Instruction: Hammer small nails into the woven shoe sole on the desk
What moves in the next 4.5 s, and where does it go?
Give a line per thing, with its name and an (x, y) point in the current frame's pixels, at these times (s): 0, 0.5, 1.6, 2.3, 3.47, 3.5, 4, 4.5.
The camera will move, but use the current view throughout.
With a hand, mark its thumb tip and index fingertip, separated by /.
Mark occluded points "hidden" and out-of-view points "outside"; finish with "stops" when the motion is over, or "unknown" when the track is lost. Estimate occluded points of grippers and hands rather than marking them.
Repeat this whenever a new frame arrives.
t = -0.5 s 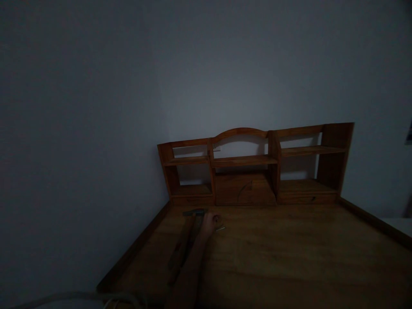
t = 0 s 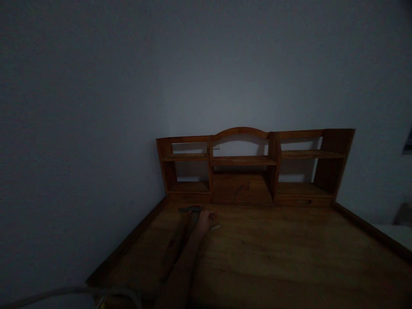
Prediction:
small metal nails: (215, 226) (210, 216) (208, 213) (213, 218) (213, 220) stops
left hand: (213, 217)/(218, 214) (208, 210)/(211, 204) (205, 214)/(207, 214) (211, 217)/(215, 215) (209, 216)/(213, 217) (210, 217)/(213, 217) (208, 217)/(213, 215) (207, 219)/(215, 219)

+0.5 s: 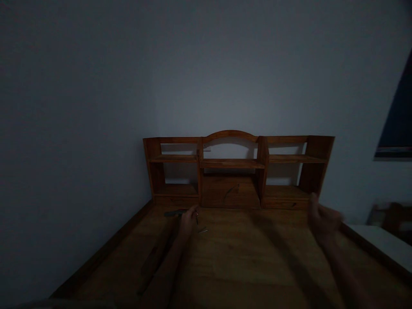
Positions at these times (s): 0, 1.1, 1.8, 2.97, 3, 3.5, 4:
left hand: (195, 214)/(199, 207) (192, 219)/(194, 218) (198, 221)/(202, 219) (196, 221)/(201, 222) (197, 221)/(201, 222) (194, 222)/(200, 219) (194, 224)/(202, 223)
right hand: (304, 203)/(300, 214) (279, 214)/(283, 229) (278, 215)/(283, 229) (273, 217)/(277, 231) stops

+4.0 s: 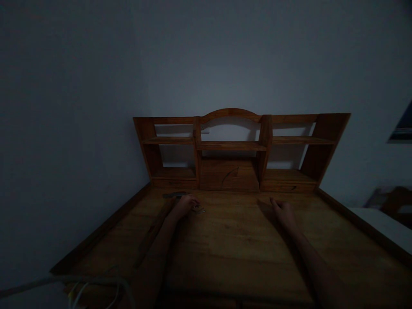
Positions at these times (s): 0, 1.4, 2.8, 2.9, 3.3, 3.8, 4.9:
left hand: (192, 205)/(199, 204) (194, 202)/(199, 201) (192, 205)/(194, 203) (192, 204)/(194, 203) (200, 213)/(195, 202) (196, 205)/(194, 204) (196, 202)/(194, 200)

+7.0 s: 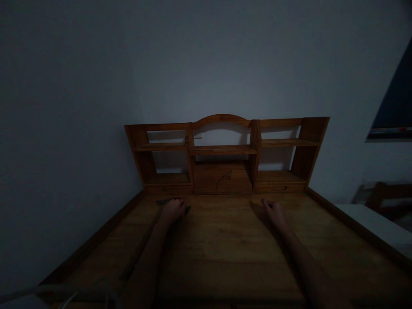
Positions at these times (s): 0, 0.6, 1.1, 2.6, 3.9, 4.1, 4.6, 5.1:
left hand: (188, 201)/(184, 210) (189, 202)/(186, 210) (189, 201)/(187, 207) (184, 206)/(189, 205) (191, 211)/(189, 207) (190, 210)/(190, 207) (188, 208)/(191, 205) (186, 208)/(190, 205)

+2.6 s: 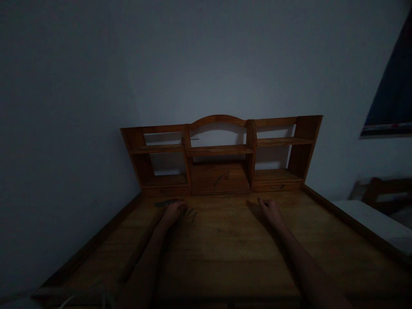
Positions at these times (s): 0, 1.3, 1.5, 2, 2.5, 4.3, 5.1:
left hand: (182, 208)/(187, 206) (189, 212)/(187, 208) (188, 212)/(188, 208) (186, 209)/(189, 207) (184, 209)/(188, 206) (191, 213)/(188, 210) (190, 212)/(190, 204)

